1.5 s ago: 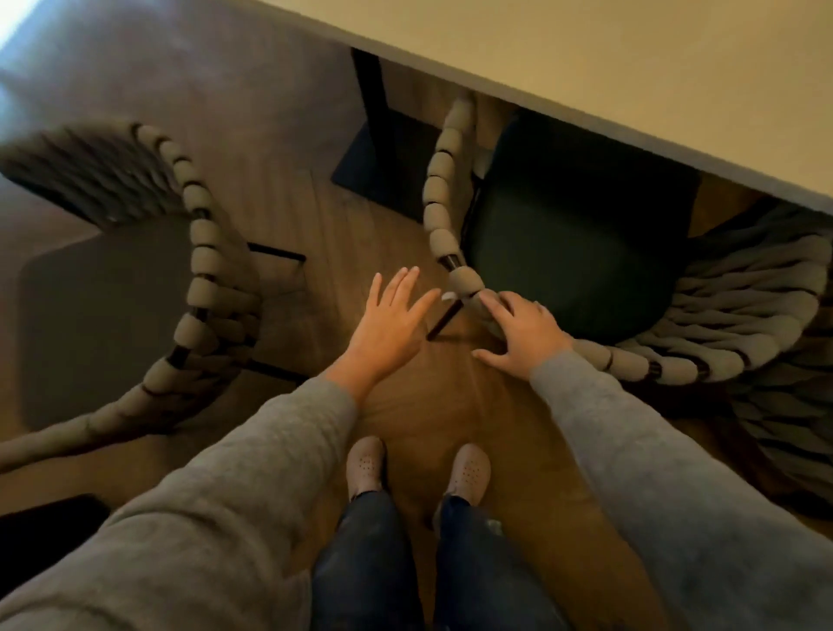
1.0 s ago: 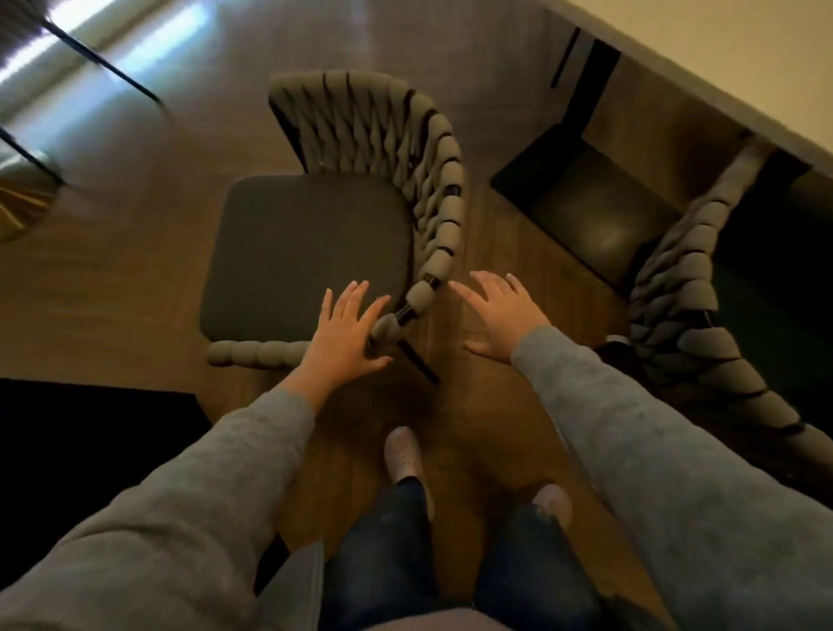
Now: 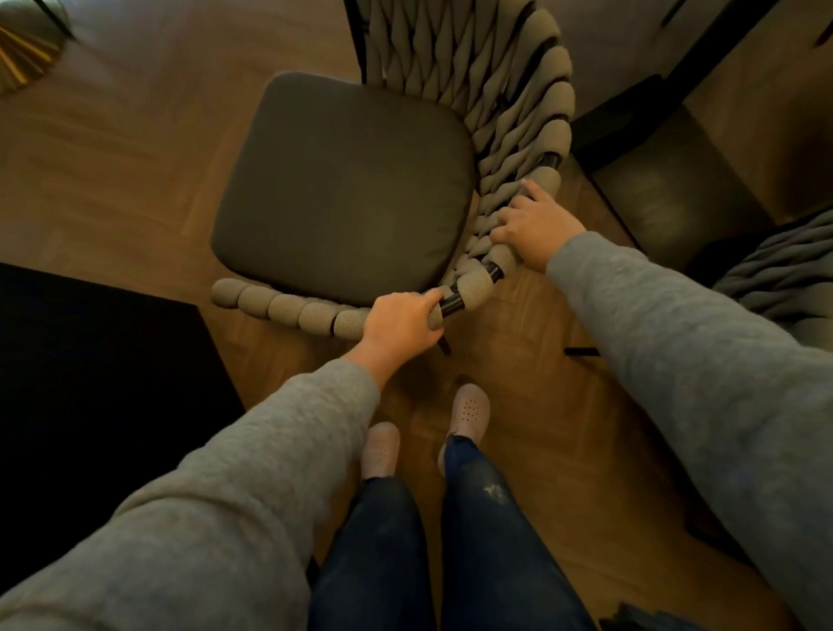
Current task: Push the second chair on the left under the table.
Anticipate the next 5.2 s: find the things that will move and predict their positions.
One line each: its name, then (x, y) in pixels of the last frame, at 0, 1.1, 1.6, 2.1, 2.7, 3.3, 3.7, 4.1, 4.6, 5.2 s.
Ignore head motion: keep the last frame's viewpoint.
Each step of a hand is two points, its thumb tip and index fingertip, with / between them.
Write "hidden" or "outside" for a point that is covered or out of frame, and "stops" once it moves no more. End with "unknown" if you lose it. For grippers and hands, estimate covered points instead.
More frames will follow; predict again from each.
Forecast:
olive-seat chair with woven grey back: (377, 189) (400, 318) (416, 304) (432, 221) (410, 163) (470, 254) (522, 204) (558, 155) (559, 138) (570, 131)
left hand: (443, 313)/(442, 284) (330, 513)/(358, 442) (449, 483)/(440, 440) (410, 370)/(415, 328) (342, 297)/(356, 269) (324, 325)/(351, 313) (373, 249)/(399, 242) (408, 188)/(431, 181) (458, 117)/(453, 97) (412, 90)/(387, 72)
right hand: (518, 253)/(495, 242) (464, 496)/(439, 434) (575, 407)/(551, 386) (545, 333)/(538, 316) (485, 291)/(481, 285) (442, 407)/(449, 397) (475, 346)/(482, 334) (498, 289)/(505, 278) (561, 255)/(610, 263) (557, 271)/(569, 302)

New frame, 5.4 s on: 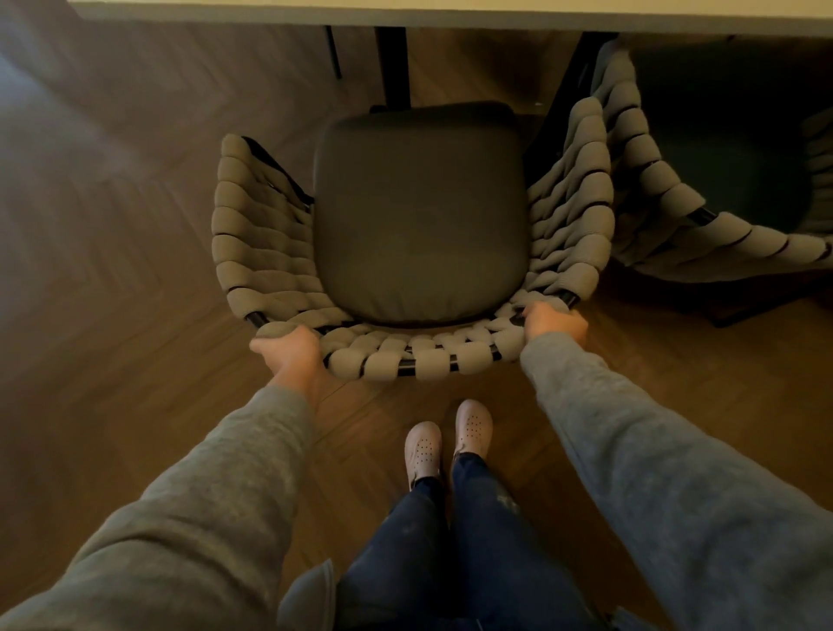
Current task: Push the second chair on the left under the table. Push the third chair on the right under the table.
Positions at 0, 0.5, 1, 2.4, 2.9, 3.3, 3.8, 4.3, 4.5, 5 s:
olive-seat chair with woven grey back: (419, 234) (438, 230) (431, 217) (420, 156) (421, 161) (422, 153) (430, 153) (430, 153) (430, 153) hidden
left hand: (296, 335)/(267, 340) (366, 303)/(304, 285) (415, 339)/(415, 320) (365, 243)/(371, 233) (372, 249)/(378, 236) (371, 237)/(377, 223) (384, 239)/(380, 207) (134, 155)/(125, 134) (47, 131)/(46, 110) (8, 15)/outside
right hand: (531, 308)/(558, 309) (558, 302)/(591, 301) (550, 270)/(580, 265) (466, 249)/(453, 243) (477, 251)/(461, 239) (472, 241)/(458, 231) (407, 243)/(413, 195) (185, 123)/(192, 92) (116, 81)/(125, 53) outside

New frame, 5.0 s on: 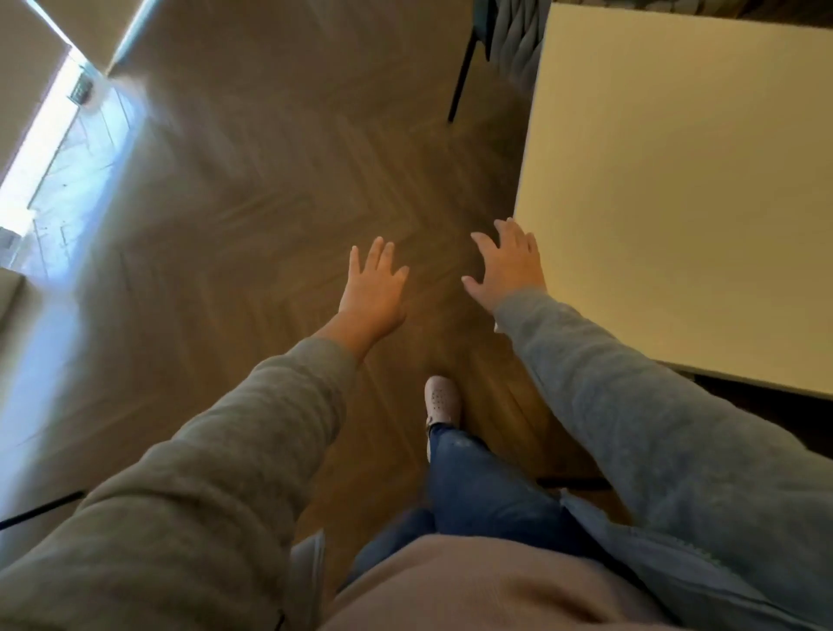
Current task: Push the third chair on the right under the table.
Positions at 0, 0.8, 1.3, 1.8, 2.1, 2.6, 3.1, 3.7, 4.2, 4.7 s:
green-seat chair with woven grey back: (514, 32) (514, 32) (514, 32) (514, 32) (514, 32) (514, 32) (514, 32) outside outside outside
left hand: (401, 301)/(403, 262) (362, 18)/outside outside outside outside outside outside outside outside outside
right hand: (461, 271)/(477, 227) (424, 34)/(462, 4) outside outside outside outside outside outside outside outside

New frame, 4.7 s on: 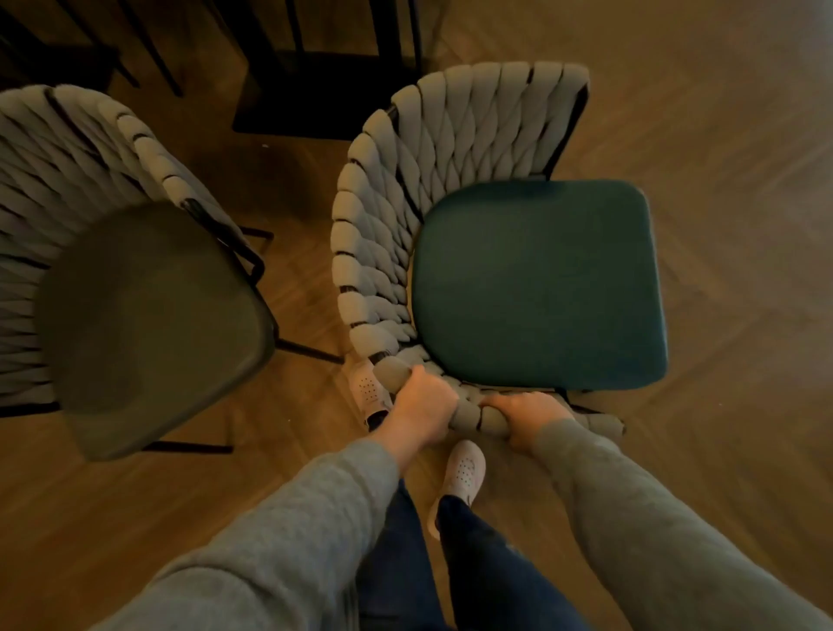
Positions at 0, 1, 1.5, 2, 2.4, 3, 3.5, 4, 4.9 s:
green-seat chair with woven grey back: (508, 273) (522, 257) (497, 216) (449, 226) (445, 258) (407, 190) (393, 158) (368, 120) (366, 100)
left hand: (444, 411)/(438, 403) (379, 278)/(387, 276) (378, 274)/(376, 272) (400, 342)/(394, 334) (396, 410)/(407, 364) (343, 278)/(344, 266) (323, 213)/(334, 210) (257, 129)/(273, 133) (232, 82)/(249, 84)
right hand: (497, 433)/(478, 404) (439, 372)/(431, 330) (463, 333)/(443, 301) (504, 358)/(479, 336) (463, 411)/(442, 372) (495, 243)/(482, 238) (473, 188)/(466, 183) (402, 145)/(400, 144) (363, 90)/(359, 90)

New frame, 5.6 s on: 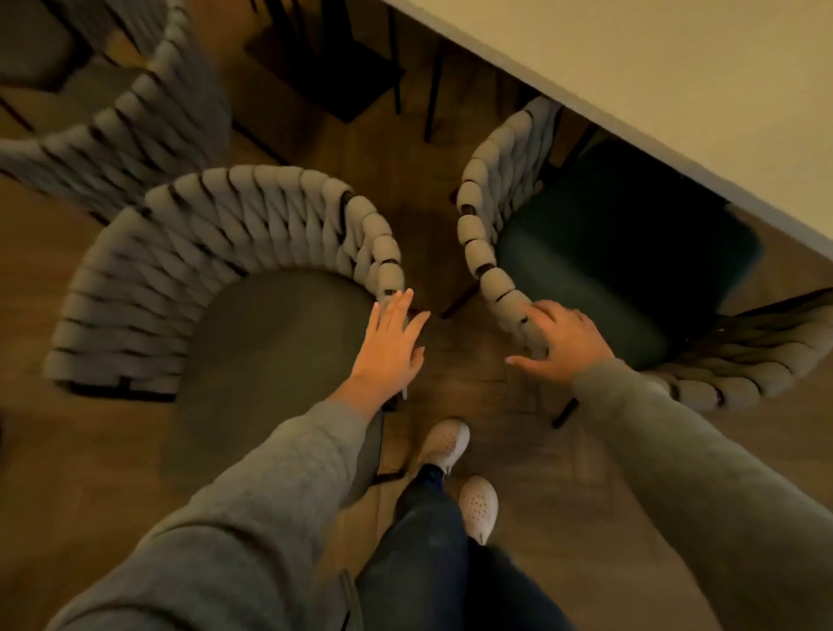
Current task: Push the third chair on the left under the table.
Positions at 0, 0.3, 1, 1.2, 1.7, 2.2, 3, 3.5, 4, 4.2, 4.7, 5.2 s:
olive-seat chair with woven grey back: (260, 345) (260, 345) (260, 345) (260, 345) (260, 345) (279, 346) (200, 346) (150, 349) (177, 355) (154, 358) (147, 346) (153, 301)
left hand: (423, 342)/(425, 305) (315, 403)/(312, 366) outside/(10, 486) outside (9, 281)/(54, 254) (137, 212)/(163, 230) (51, 257)/(77, 265) outside outside/(7, 371) (11, 280)/(56, 295) (22, 282)/(49, 292) (16, 313)/(43, 312)
right hand: (506, 356)/(522, 303) (395, 390)/(392, 338) (133, 465)/(173, 409) (112, 424)/(157, 376) (103, 306)/(161, 279) (74, 263)/(144, 270) (13, 321)/(49, 307) outside (2, 479)/(51, 445) outside/(20, 376) outside/(21, 356) (35, 390)/(60, 375)

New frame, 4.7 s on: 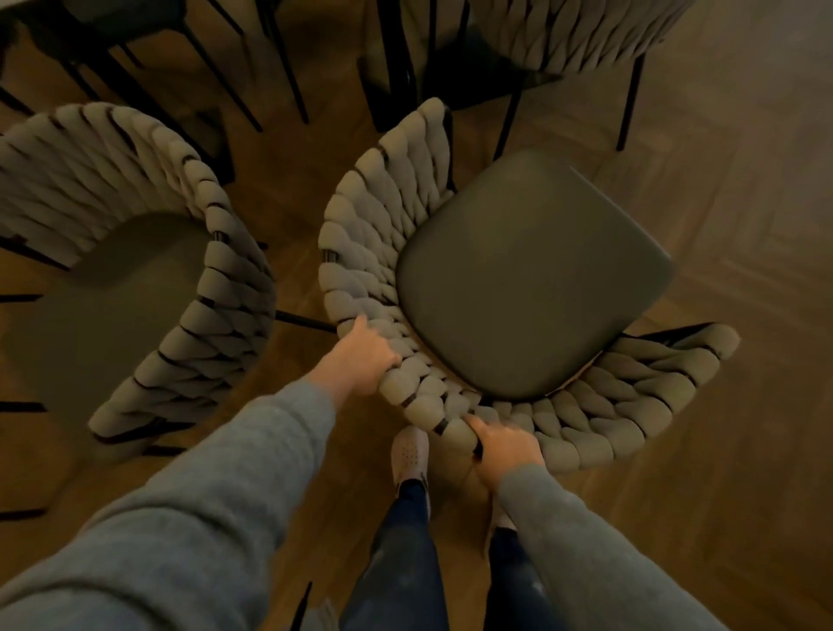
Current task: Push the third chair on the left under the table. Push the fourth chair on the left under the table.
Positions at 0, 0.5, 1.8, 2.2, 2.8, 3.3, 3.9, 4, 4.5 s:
olive-seat chair with woven grey back: (508, 286) (469, 251) (380, 90) (367, 62) (367, 34) outside outside outside outside
left hand: (378, 369)/(393, 361) (424, 375)/(426, 360) (372, 179)/(387, 157) (350, 152)/(365, 134) (361, 143)/(371, 127) (341, 95)/(355, 81) (323, 71)/(339, 60) (325, 73)/(337, 61) (277, 106)/(246, 75)
right hand: (476, 444)/(463, 407) (535, 369)/(517, 357) (492, 130)/(470, 130) (472, 105)/(456, 109) (481, 81)/(463, 89) (462, 64)/(440, 62) (438, 48)/(420, 41) (438, 46)/(420, 38) (347, 51)/(322, 20)

